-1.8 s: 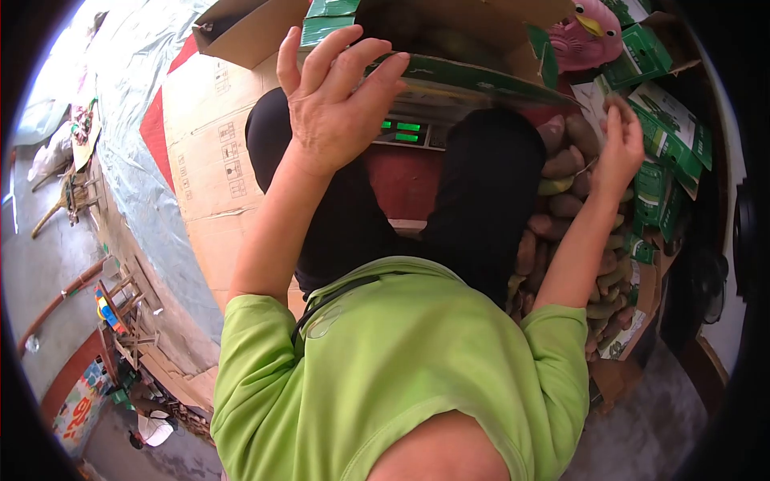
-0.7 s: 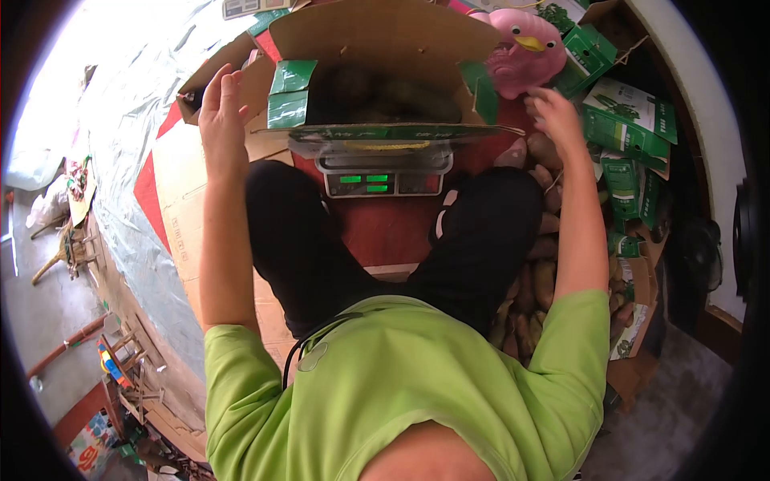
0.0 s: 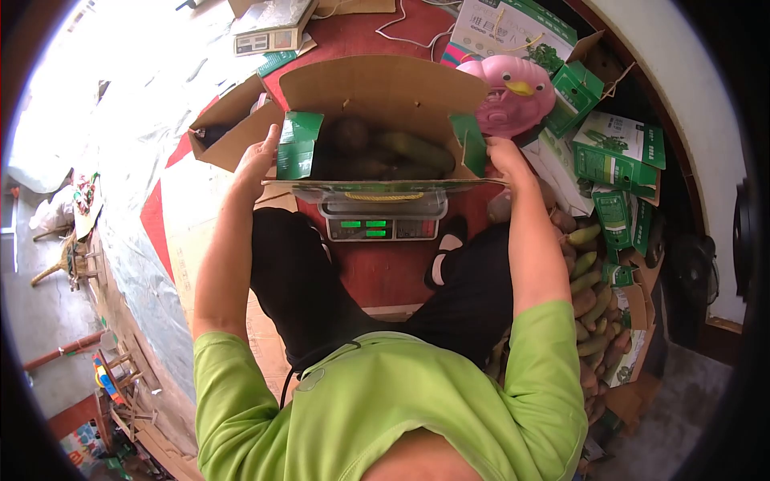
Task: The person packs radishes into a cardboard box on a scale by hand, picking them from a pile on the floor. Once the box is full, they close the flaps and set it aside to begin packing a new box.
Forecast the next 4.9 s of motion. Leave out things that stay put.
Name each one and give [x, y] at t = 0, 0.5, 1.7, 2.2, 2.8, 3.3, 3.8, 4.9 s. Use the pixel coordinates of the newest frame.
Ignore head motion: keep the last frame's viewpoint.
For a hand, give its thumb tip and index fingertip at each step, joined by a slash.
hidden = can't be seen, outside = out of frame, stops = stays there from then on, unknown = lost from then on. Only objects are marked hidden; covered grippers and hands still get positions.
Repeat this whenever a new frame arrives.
green and white cardboard box: [383, 135] [376, 133] [203, 309] [231, 339] [239, 316] [239, 316] hidden hidden
green and white cardboard box: [617, 155] [617, 155] [617, 155] [617, 155] [617, 155] [617, 155] [622, 157] [621, 245]
left hand: [275, 125]/[286, 145] [261, 123]/[279, 140] [157, 361]/[175, 350] [200, 356]/[213, 348] [265, 318]/[268, 312] [319, 187]/[325, 174] [420, 174]/[430, 161] [404, 186]/[414, 174]
right hand: [476, 146]/[468, 142] [482, 145]/[468, 129] [257, 267]/[256, 265] [219, 257]/[209, 252] [537, 140]/[534, 131] [599, 191]/[605, 189] [615, 171]/[624, 177] [655, 288]/[653, 289]

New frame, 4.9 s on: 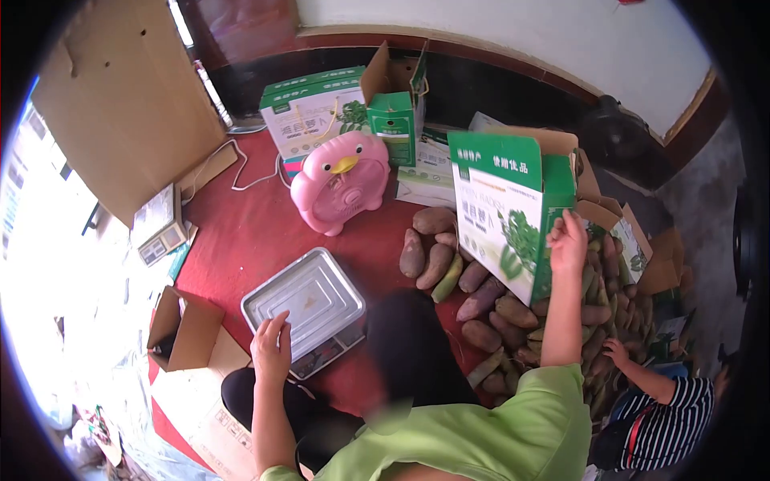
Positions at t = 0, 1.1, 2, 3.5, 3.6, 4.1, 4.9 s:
green and white cardboard box: [511, 210] [234, 295] [268, 298] [278, 297] [278, 297] [280, 292] [269, 299]
long green radish: hidden hidden hidden [430, 366] [430, 366] [431, 367] [431, 299]
left hand: [285, 330]/[286, 318] [204, 361]/[174, 357] [266, 441]/[256, 430] [197, 411]/[188, 403] [205, 387]/[186, 373] [259, 332]/[255, 317] [256, 335]/[256, 336]
right hand: [567, 213]/[566, 216] [321, 219]/[318, 238] [351, 251]/[346, 251] [434, 353]/[440, 343] [424, 355]/[431, 343] [422, 359]/[428, 349] [439, 307]/[448, 286]

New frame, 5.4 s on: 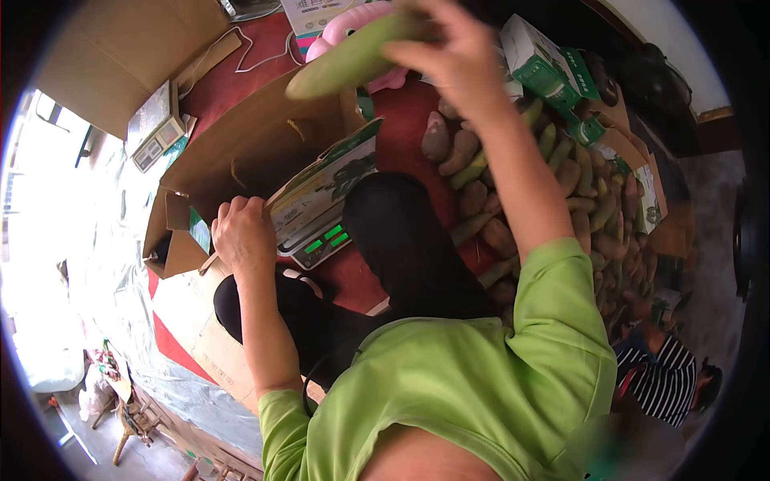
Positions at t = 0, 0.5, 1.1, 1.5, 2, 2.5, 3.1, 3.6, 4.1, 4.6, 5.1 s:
green and white cardboard box: [274, 168] [276, 175] [282, 169] [289, 166] [279, 164] [276, 170] [273, 169] [285, 167] [296, 172] stops
long green radish with root tail: [472, 228] [472, 228] [472, 228] [472, 228] [463, 211] [436, 92] [291, 138] hidden hidden hidden hidden
right hand: [391, 50]/[395, 14] [305, 112]/[299, 96] [468, 226]/[469, 229] [463, 227]/[468, 231] [454, 223]/[464, 218] [468, 120]/[481, 92] [296, 143]/[286, 131] [405, 129]/[404, 114] [489, 225]/[492, 218] [556, 232]/[564, 221] [553, 234]/[560, 222]

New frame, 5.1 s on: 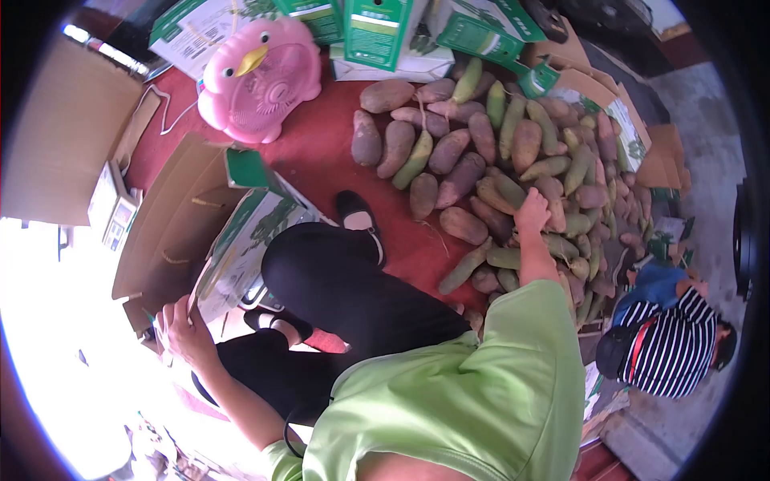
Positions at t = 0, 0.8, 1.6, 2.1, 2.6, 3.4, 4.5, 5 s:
green and white cardboard box: [217, 240] [176, 267] [174, 271] [204, 265] [218, 255] [186, 268] [167, 293] [172, 265]
green radish: [509, 190] [396, 134] hidden hidden hidden hidden hidden hidden
plump green radish: [507, 259] [507, 259] [507, 259] [507, 259] [507, 259] [476, 245] [147, 292] hidden
left hand: [190, 304]/[187, 299] [197, 317]/[190, 305] [197, 316]/[192, 302] [193, 307]/[191, 297] [174, 313]/[173, 304] [207, 310]/[197, 308] [221, 332]/[205, 314] [209, 321]/[201, 307]
right hand: [522, 211]/[528, 195] [416, 165]/[418, 126] [176, 292]/[159, 273] [321, 201]/[318, 191] [453, 257]/[453, 249] [488, 258]/[488, 236] [186, 280]/[159, 254] [183, 280]/[175, 269]

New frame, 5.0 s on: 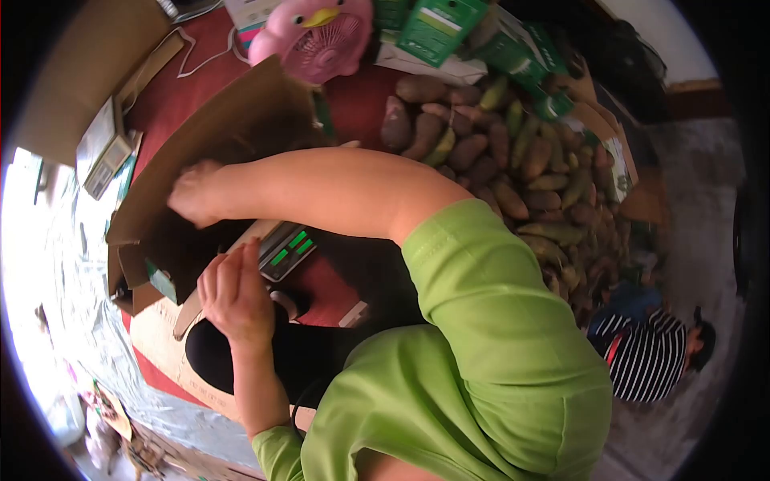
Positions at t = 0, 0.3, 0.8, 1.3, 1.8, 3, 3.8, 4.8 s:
green and white cardboard box: [223, 180] [234, 197] [269, 183] [273, 182] [263, 174] [208, 196] [258, 179] [276, 178]
thick reddish-brown radish: [486, 205] [486, 205] [486, 205] [486, 205] [477, 204] [281, 104] hidden hidden
left hand: [252, 258]/[250, 238] [238, 244]/[242, 223] [220, 233]/[218, 216] [220, 228]/[216, 215] [227, 234]/[226, 222] [249, 254]/[245, 232] [223, 245]/[223, 227] [200, 231]/[194, 223]
right hand: [202, 218]/[192, 205] [218, 145]/[205, 121] [435, 238]/[435, 230] [487, 226]/[499, 212] [481, 219]/[497, 203] [308, 125]/[275, 69] [385, 126]/[384, 113] [476, 237]/[475, 234]

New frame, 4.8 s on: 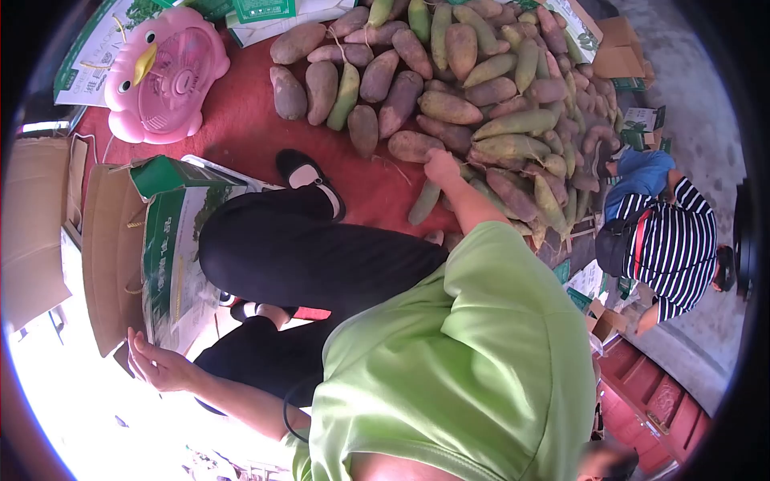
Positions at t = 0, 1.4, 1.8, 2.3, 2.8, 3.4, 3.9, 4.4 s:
green and white cardboard box: [162, 255] [124, 285] [127, 301] [141, 268] [163, 258] stops
slender green radish: [425, 201] [315, 116] [78, 232] hidden hidden hidden hidden hidden
left hand: [133, 340]/[131, 332] [167, 334]/[156, 331] [177, 343]/[159, 332] [160, 336]/[153, 326] [141, 343]/[137, 335] [136, 345]/[133, 336] [137, 347]/[136, 337] [140, 352]/[137, 341]
right hand: [427, 165]/[427, 161] [338, 104]/[346, 63] [90, 178]/[65, 111] [187, 160]/[180, 146] [401, 160]/[401, 150] [477, 154]/[476, 142] [484, 158]/[481, 149] [485, 159]/[476, 143]

